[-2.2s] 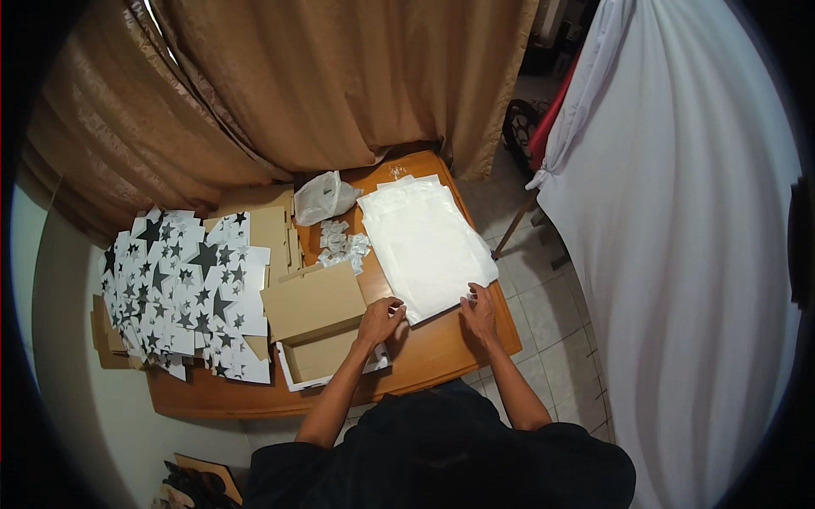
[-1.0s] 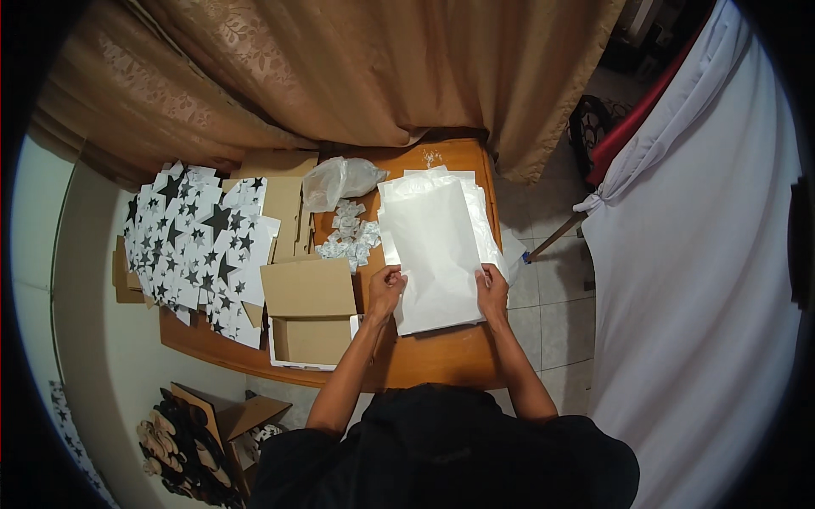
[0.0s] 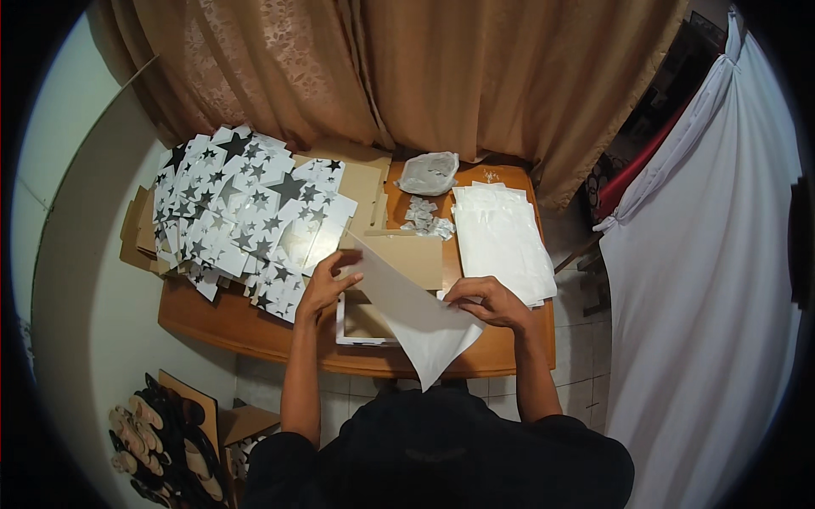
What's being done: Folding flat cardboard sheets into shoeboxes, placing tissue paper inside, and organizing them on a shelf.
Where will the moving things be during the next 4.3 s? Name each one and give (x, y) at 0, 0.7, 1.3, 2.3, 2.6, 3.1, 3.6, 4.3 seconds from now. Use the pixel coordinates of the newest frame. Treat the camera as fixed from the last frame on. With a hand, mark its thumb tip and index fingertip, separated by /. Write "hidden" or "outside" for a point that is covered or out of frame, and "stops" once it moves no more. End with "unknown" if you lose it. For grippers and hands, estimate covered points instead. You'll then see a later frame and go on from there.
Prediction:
white tissue paper sheet: (418, 316) (378, 310) (396, 317) (392, 309) (394, 309) (394, 325) stops
left hand: (363, 282)/(357, 252) (336, 293)/(332, 294) (340, 307)/(339, 310) (335, 308)/(325, 304) (371, 321)/(374, 307) (373, 331)/(380, 307) stops
right hand: (457, 309)/(447, 302) (429, 294)/(426, 288) (447, 315)/(465, 296) (454, 294)/(467, 275) (422, 317)/(413, 304) (416, 321)/(412, 304) (419, 322)/(413, 308) (423, 324)/(418, 307)

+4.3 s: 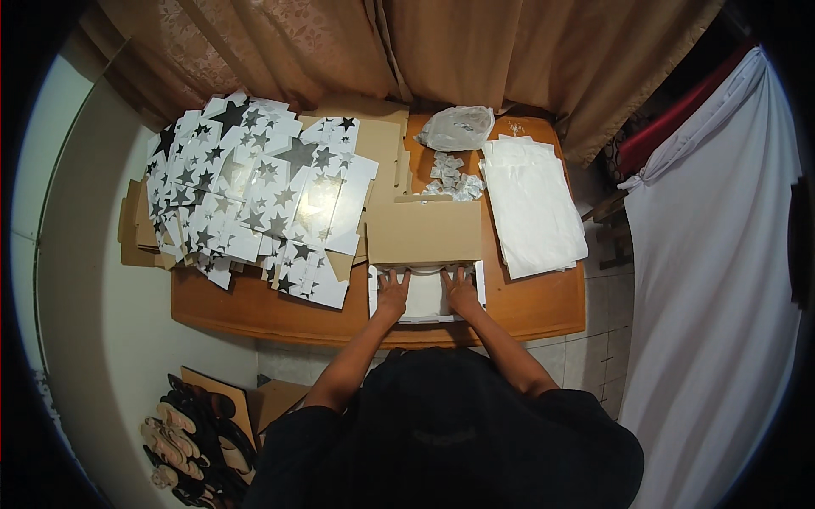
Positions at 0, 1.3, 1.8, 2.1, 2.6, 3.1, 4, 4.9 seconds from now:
white tissue paper sheet: (425, 294) (409, 301) (419, 301) (419, 301) (419, 301) (419, 301) (409, 302) (416, 297)
star-patterned shoebox: (425, 277) (406, 285) (411, 285) (411, 285) (411, 285) (411, 285) (408, 286) (416, 275)
small silica gel packet: hidden hidden hidden hidden hidden (477, 204) (393, 302) (400, 299)
left hand: (395, 301)/(406, 272) (360, 305)/(352, 294) (443, 228)/(437, 219) (461, 200)/(455, 193) (458, 208)/(455, 201) (473, 201)/(471, 189) (377, 300)/(373, 288) (362, 239)/(336, 223)
right hand: (451, 289)/(444, 271) (461, 278)/(466, 271) (479, 246)/(482, 240) (472, 220)/(476, 215) (470, 200)/(468, 199) (481, 205)/(479, 205) (441, 294)/(437, 283) (455, 228)/(470, 209)

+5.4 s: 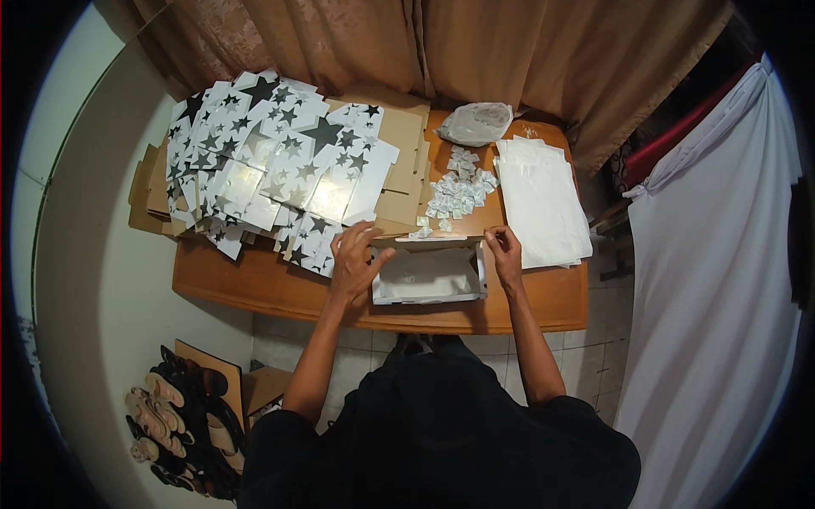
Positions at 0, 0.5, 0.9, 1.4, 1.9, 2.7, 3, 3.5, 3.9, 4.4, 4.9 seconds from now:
star-patterned shoebox: (429, 270) (427, 269) (424, 268) (426, 261) (428, 260) (427, 261) (427, 261) (428, 261) (426, 259) (412, 266) (419, 279)
left hand: (392, 253)/(378, 233) (408, 301)/(414, 277) (414, 302)/(416, 280) (416, 288)/(419, 275) (417, 289)/(420, 281) (420, 295)/(422, 284) (421, 295)/(422, 284) (420, 295)/(422, 286) (421, 294)/(421, 286) (457, 309)/(444, 296) (468, 319)/(427, 315)
right hand: (490, 233)/(489, 236) (464, 292)/(469, 279) (451, 300)/(453, 286) (435, 311)/(436, 294) (437, 311)/(438, 293) (438, 305)/(432, 292) (438, 302)/(429, 289) (436, 303)/(432, 290) (437, 297)/(432, 282) (466, 235)/(470, 222) (477, 284)/(462, 256)

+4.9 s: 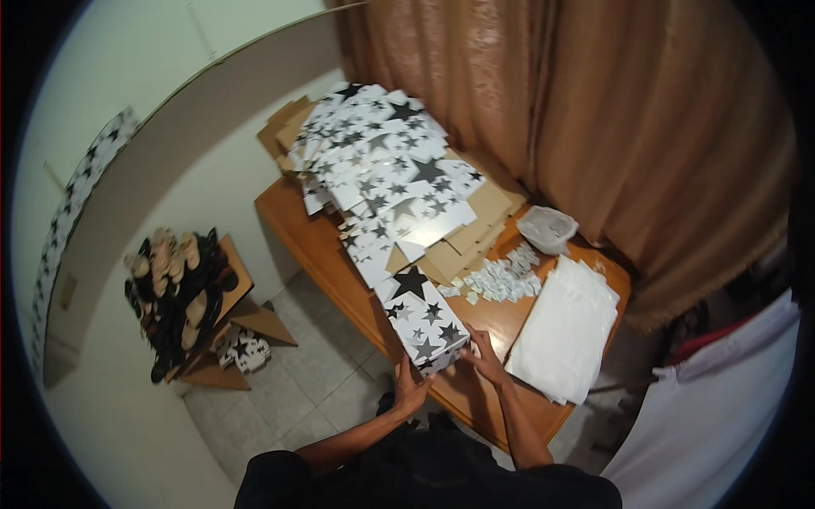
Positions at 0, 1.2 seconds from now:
star-patterned shoebox: (423, 321) (99, 203)
left hand: (434, 377)/(408, 351) (102, 265)/(82, 248)
right hand: (460, 353)/(466, 326) (137, 215)/(137, 159)

